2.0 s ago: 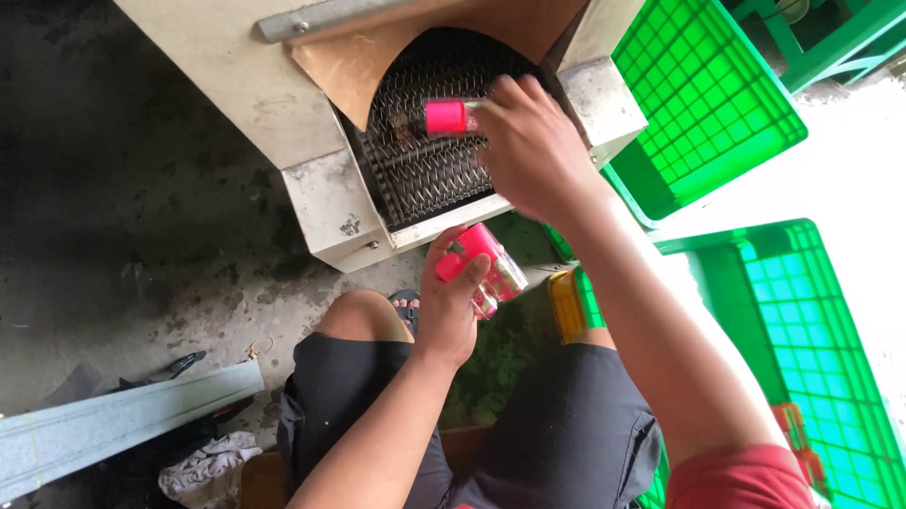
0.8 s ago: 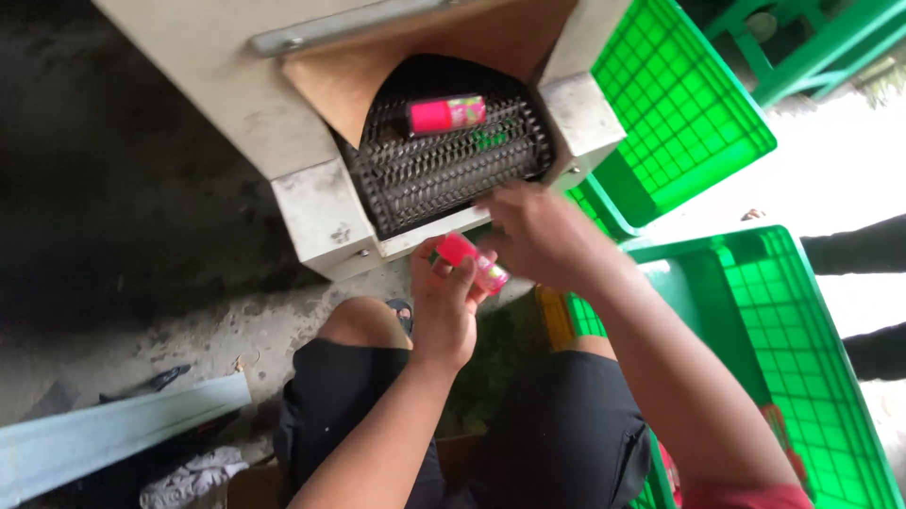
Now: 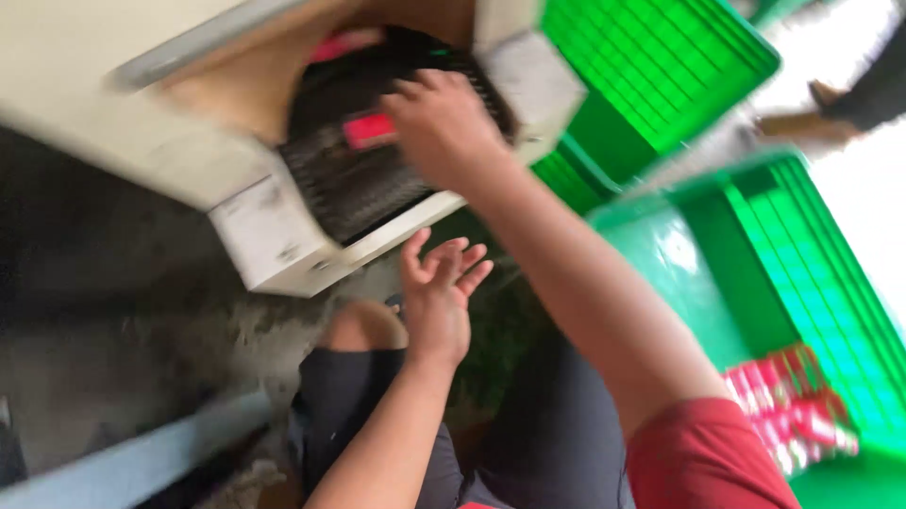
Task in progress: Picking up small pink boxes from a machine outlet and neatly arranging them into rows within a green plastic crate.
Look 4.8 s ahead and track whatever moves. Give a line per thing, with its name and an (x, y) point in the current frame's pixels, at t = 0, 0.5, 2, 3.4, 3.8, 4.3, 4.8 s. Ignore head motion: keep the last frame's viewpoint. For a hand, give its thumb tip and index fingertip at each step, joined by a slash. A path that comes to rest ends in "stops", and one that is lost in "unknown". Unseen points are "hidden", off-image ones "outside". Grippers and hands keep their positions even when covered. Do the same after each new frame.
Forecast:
bunch of small pink bottles: hidden (787, 417) (731, 409) (835, 336) (629, 292) (463, 269) (383, 251)
left hand: (449, 248)/(427, 233) (588, 290)/(592, 268) (733, 427)/(683, 395) (803, 335)/(799, 302) (603, 286)/(621, 260) (444, 275)/(471, 234) (373, 260)/(404, 215)
right hand: (403, 130)/(396, 123) (720, 336)/(727, 313) (724, 420)/(727, 400) (793, 369)/(841, 307) (647, 297)/(649, 257) (494, 259)/(501, 214) (415, 250)/(422, 187)

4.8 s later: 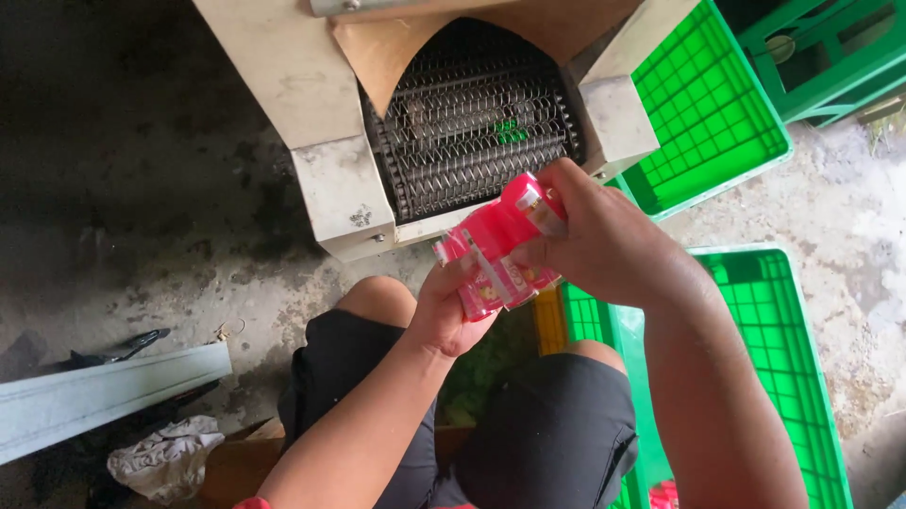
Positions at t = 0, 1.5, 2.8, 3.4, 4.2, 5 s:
bunch of small pink bottles: (501, 247) (493, 263) (487, 243) (485, 247) (475, 249) (483, 245)
small pink-capped bottle: hidden hidden (476, 123) (464, 81) hidden hidden
small pink-capped bottle: hidden hidden hidden hidden (478, 110) (458, 36)
left hand: (475, 252)/(501, 216) (478, 253)/(500, 221) (482, 219)/(485, 203) (483, 232)/(484, 209) (469, 229)/(484, 222) (484, 230)/(489, 211)
right hand: (517, 253)/(533, 195) (496, 151)/(487, 108) (499, 135)/(449, 97) (505, 263)/(495, 184) (501, 145)/(491, 103) (533, 140)/(498, 124)

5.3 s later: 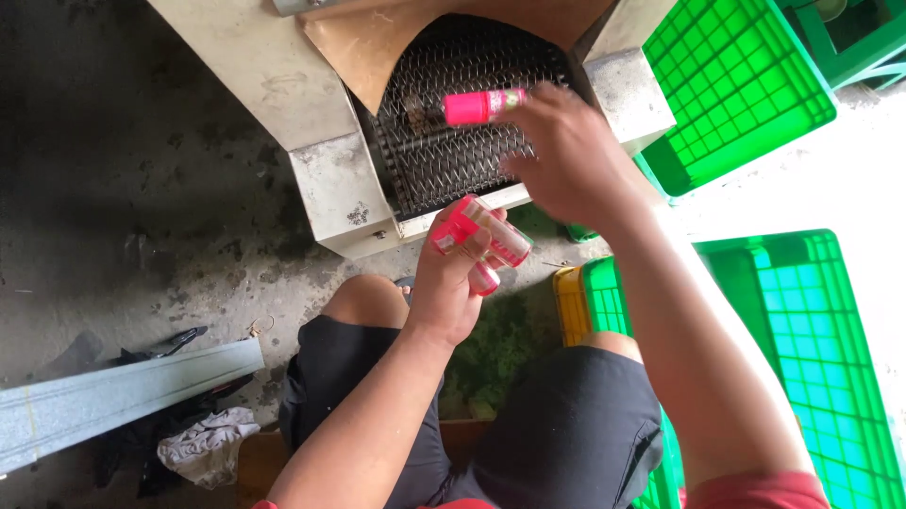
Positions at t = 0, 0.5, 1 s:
small pink-capped bottle: (484, 106) (462, 38) (462, 38)
small pink-capped bottle: hidden (515, 165) (482, 107)
left hand: (482, 228)/(478, 205) (483, 227)/(475, 218) (481, 229)/(459, 198)
right hand: (504, 161)/(499, 121) (528, 180)/(526, 157) (503, 172)/(510, 138)

